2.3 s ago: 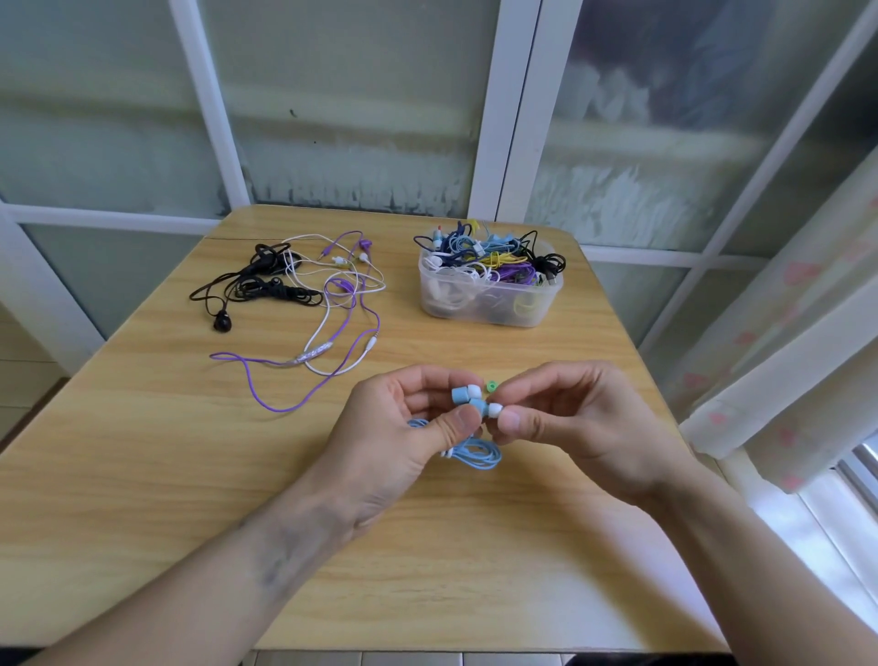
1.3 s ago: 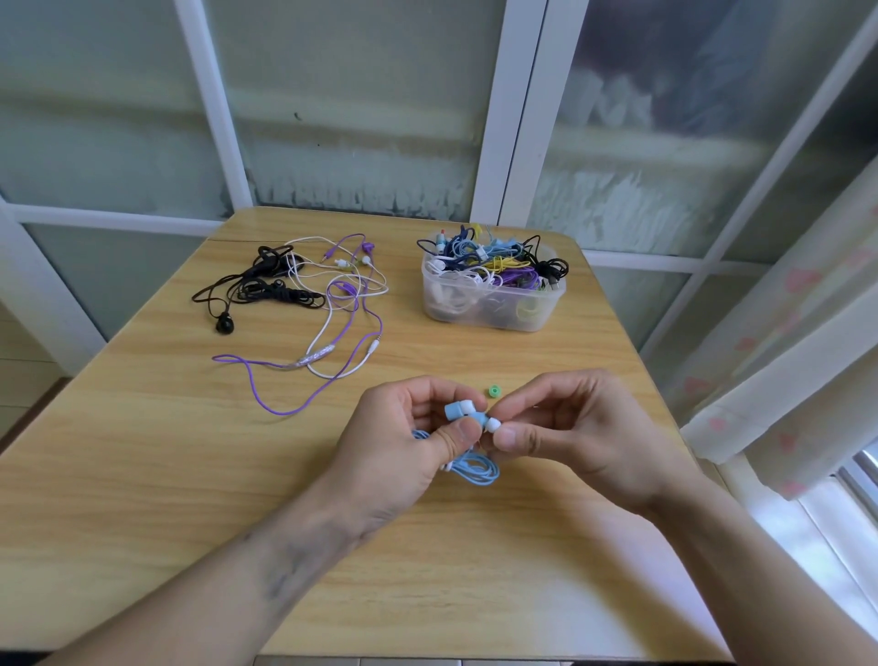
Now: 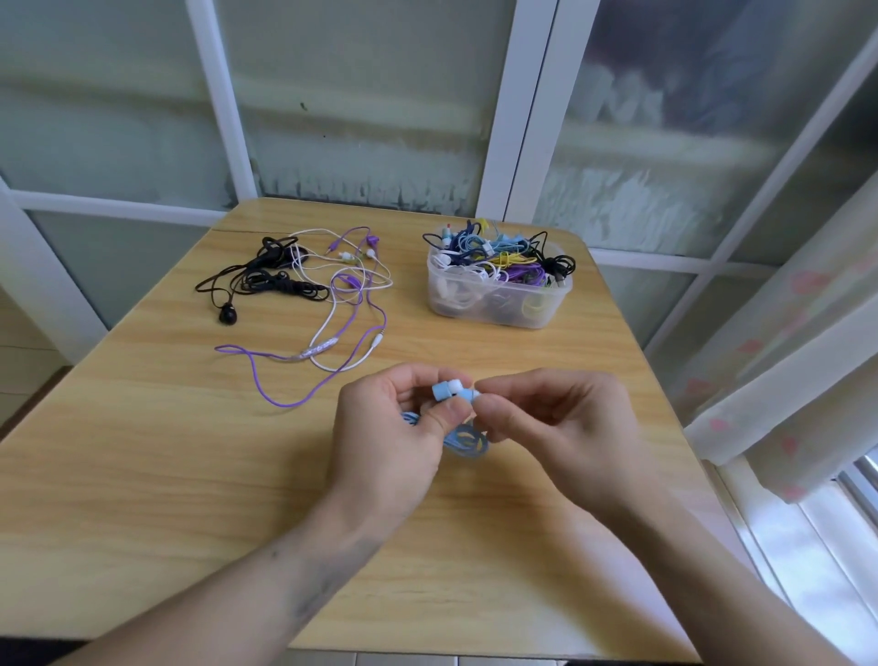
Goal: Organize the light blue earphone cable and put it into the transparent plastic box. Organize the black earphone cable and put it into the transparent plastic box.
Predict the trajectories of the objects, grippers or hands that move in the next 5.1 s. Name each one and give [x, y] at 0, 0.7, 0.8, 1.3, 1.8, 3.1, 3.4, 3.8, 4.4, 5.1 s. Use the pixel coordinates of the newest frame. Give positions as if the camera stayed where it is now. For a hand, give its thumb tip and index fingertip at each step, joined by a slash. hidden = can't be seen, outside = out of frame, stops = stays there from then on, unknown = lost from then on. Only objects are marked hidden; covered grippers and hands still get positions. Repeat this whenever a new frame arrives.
light blue earphones: [457, 427] [450, 411] [454, 417] [472, 426] [511, 367] [521, 194] [478, 239] [484, 239] [492, 240] [492, 240]
bundled black wired earphones: [272, 284] [272, 284] [272, 284] [272, 284] [272, 284] [272, 284] [272, 284] [272, 284] [280, 283] [334, 157]
left hand: [464, 400]/[473, 381] [461, 387]/[468, 358] [463, 388]/[467, 361] [487, 389]/[484, 370] [519, 335]/[522, 320] [500, 177]/[501, 153] [375, 248]/[392, 248] [351, 377]/[325, 346] [269, 294]/[265, 250] [256, 113]/[320, 176]
right hand: [479, 404]/[475, 395] [478, 401]/[472, 369] [479, 397]/[480, 362] [489, 394]/[481, 378] [527, 335]/[523, 320] [531, 208]/[530, 189] [514, 246]/[487, 246] [468, 229]/[438, 217] [290, 289]/[297, 267] [345, 175]/[348, 173]

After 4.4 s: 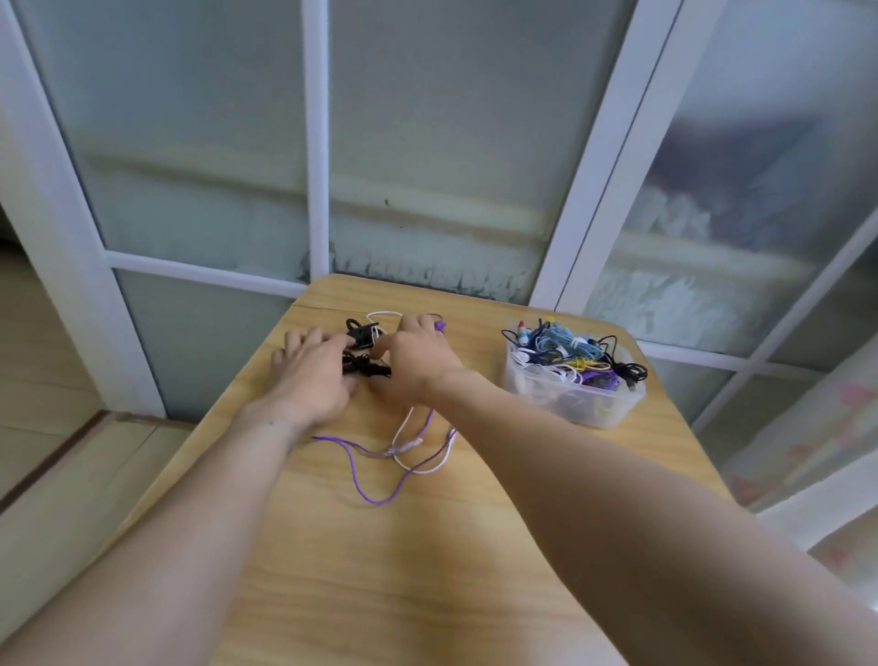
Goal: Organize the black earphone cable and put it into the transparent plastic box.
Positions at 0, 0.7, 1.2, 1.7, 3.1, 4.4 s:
bundled black wired earphones: [362, 365] [467, 283] [532, 519] [561, 547] [535, 618] [562, 640]
black silicone ear tip: [636, 499] [636, 499] [636, 499] [636, 499] [636, 499] [604, 526]
left hand: [355, 377]/[353, 334] [432, 258]/[451, 296] [533, 454]/[547, 470] [568, 500]/[578, 502] [556, 499]/[561, 502] [583, 511]/[572, 499]
right hand: [373, 373]/[377, 351] [479, 300]/[476, 296] [550, 555]/[523, 503] [617, 520]/[599, 491] [653, 495]/[634, 487] [611, 553]/[614, 529]

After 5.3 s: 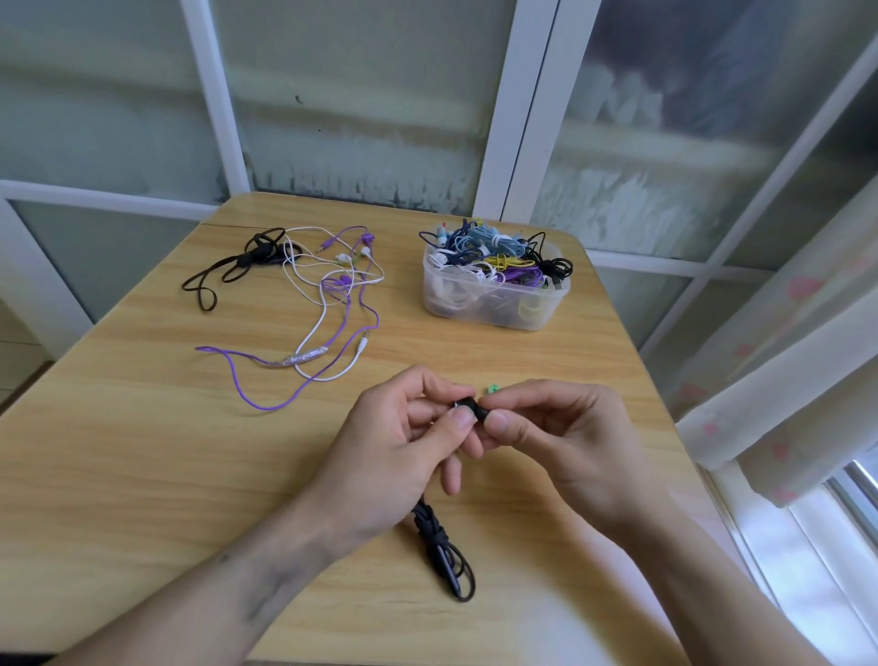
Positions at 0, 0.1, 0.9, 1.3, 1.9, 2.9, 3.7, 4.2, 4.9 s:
bundled black wired earphones: [431, 527] [430, 531] [438, 533] [433, 521] [434, 521] [436, 507] [428, 511] [434, 516] [437, 514]
black silicone ear tip: [481, 415] [480, 418] [484, 417] [478, 399] [477, 407] [448, 374] hidden hidden [428, 408]
black silicone ear tip: [547, 430] [547, 430] [547, 430] [547, 430] [547, 430] [547, 430] [547, 430] [545, 428] [492, 417]
left hand: [467, 410]/[469, 399] [466, 413]/[469, 401] [475, 417]/[474, 410] [465, 398]/[463, 381] [479, 416]/[467, 396] [456, 390]/[473, 366] [467, 423]/[475, 390] [479, 437]/[472, 412] [478, 419]/[484, 404]
right hand: [492, 418]/[481, 406] [490, 421]/[479, 408] [490, 431]/[474, 413] [490, 406]/[480, 394] [490, 413]/[477, 407] [470, 424]/[457, 400] [564, 364]/[553, 348] [543, 434]/[545, 429] [498, 433]/[502, 420]

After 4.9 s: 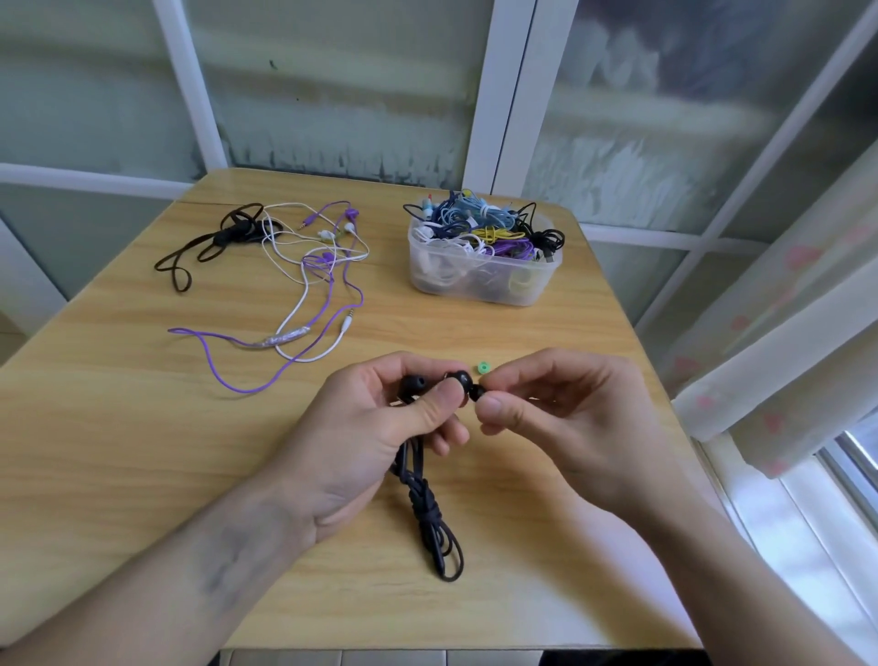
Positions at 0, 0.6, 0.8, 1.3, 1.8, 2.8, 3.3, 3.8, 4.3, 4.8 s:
bundled black wired earphones: [421, 494] [420, 501] [420, 504] [419, 515] [409, 534] [401, 504] [412, 508] [430, 474] [549, 257] [566, 185]
black silicone ear tip: [412, 386] [411, 393] [409, 393] [407, 406] [407, 418] [398, 388] [403, 393] [415, 364] hidden hidden
black silicone ear tip: [477, 393] [478, 397] [475, 402] [472, 406] [467, 422] [467, 385] [459, 383] [475, 349] hidden hidden
left hand: [463, 396]/[470, 380] [465, 405]/[474, 387] [464, 408]/[474, 391] [471, 418]/[472, 409] [466, 428]/[454, 425] [460, 390]/[461, 381] [460, 395]/[456, 398] [466, 360]/[479, 337] [486, 206]/[509, 216] [459, 220]/[459, 226]
right hand: [484, 409]/[488, 396] [491, 414]/[483, 394] [494, 409]/[479, 393] [482, 404]/[475, 402] [475, 421]/[469, 410] [482, 405]/[474, 378] [465, 392]/[463, 377] [485, 364]/[470, 326] [545, 274]/[528, 264] [552, 192]/[550, 207]

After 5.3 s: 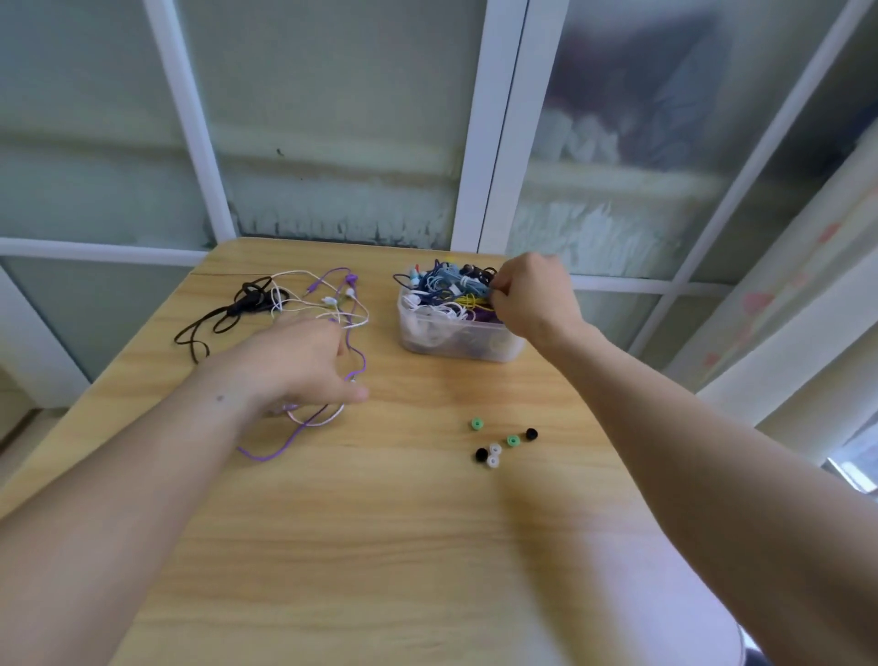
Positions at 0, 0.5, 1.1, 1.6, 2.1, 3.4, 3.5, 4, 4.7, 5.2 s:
bundled black wired earphones: [487, 283] [493, 289] [501, 296] stops
black ear-hook earphones: [243, 302] [257, 291] [214, 256] [404, 341] [452, 468] [420, 496] [421, 498] [431, 499] [437, 503] [438, 506]
black silicone ear tip: [531, 434] [531, 434] [531, 434] [531, 434] [531, 434] [531, 434] [530, 431] [474, 448] [462, 452] [464, 479]
left hand: [368, 388]/[337, 358] [282, 329]/[273, 337] [193, 237]/[199, 237] [369, 317]/[381, 318] [425, 465]/[432, 466] [401, 433]/[416, 412] [407, 439]/[424, 420] [440, 466]/[443, 424] [457, 466]/[446, 426] [446, 480]/[448, 449]
right hand: [509, 296]/[496, 301] [456, 249]/[433, 242] [330, 323]/[311, 318] [364, 377]/[380, 322] [461, 525]/[455, 438] [531, 435]/[519, 413] [531, 436]/[523, 427] [470, 461]/[474, 448] [470, 458]/[466, 446] [480, 487]/[460, 465]

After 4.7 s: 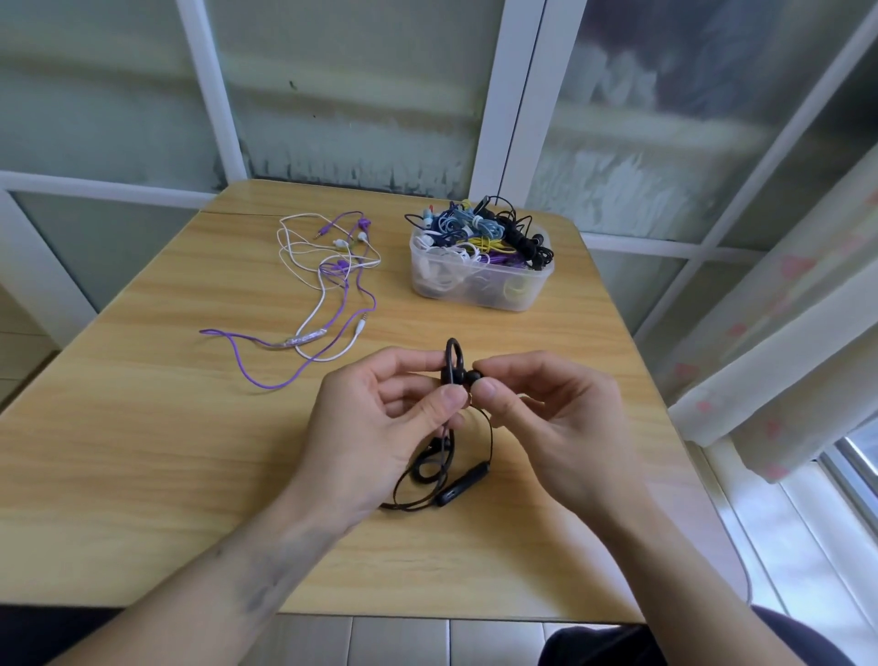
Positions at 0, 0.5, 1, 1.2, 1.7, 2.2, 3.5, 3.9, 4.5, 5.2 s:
black ear-hook earphones: [443, 439] [443, 443] [445, 447] [444, 452] [446, 453] [447, 467] [431, 446] [424, 445] [414, 456] [427, 447]
black silicone ear tip: [472, 379] [473, 407] [477, 403] [473, 412] [464, 418] [463, 419] [424, 393] [411, 396] [399, 410] hidden
left hand: [466, 395]/[457, 358] [454, 413]/[457, 379] [457, 412]/[456, 383] [452, 420]/[454, 391] [442, 421]/[459, 402] [457, 433]/[451, 414] [445, 417]/[423, 374] [432, 400]/[412, 380] [440, 411]/[418, 391] [440, 378]/[448, 387]
right hand: [480, 386]/[476, 374] [489, 416]/[469, 394] [488, 407]/[474, 396] [483, 417]/[467, 404] [476, 431]/[463, 417] [470, 416]/[467, 404] [490, 394]/[487, 380] [473, 421]/[477, 405] [436, 446]/[444, 446] [452, 419]/[456, 377]

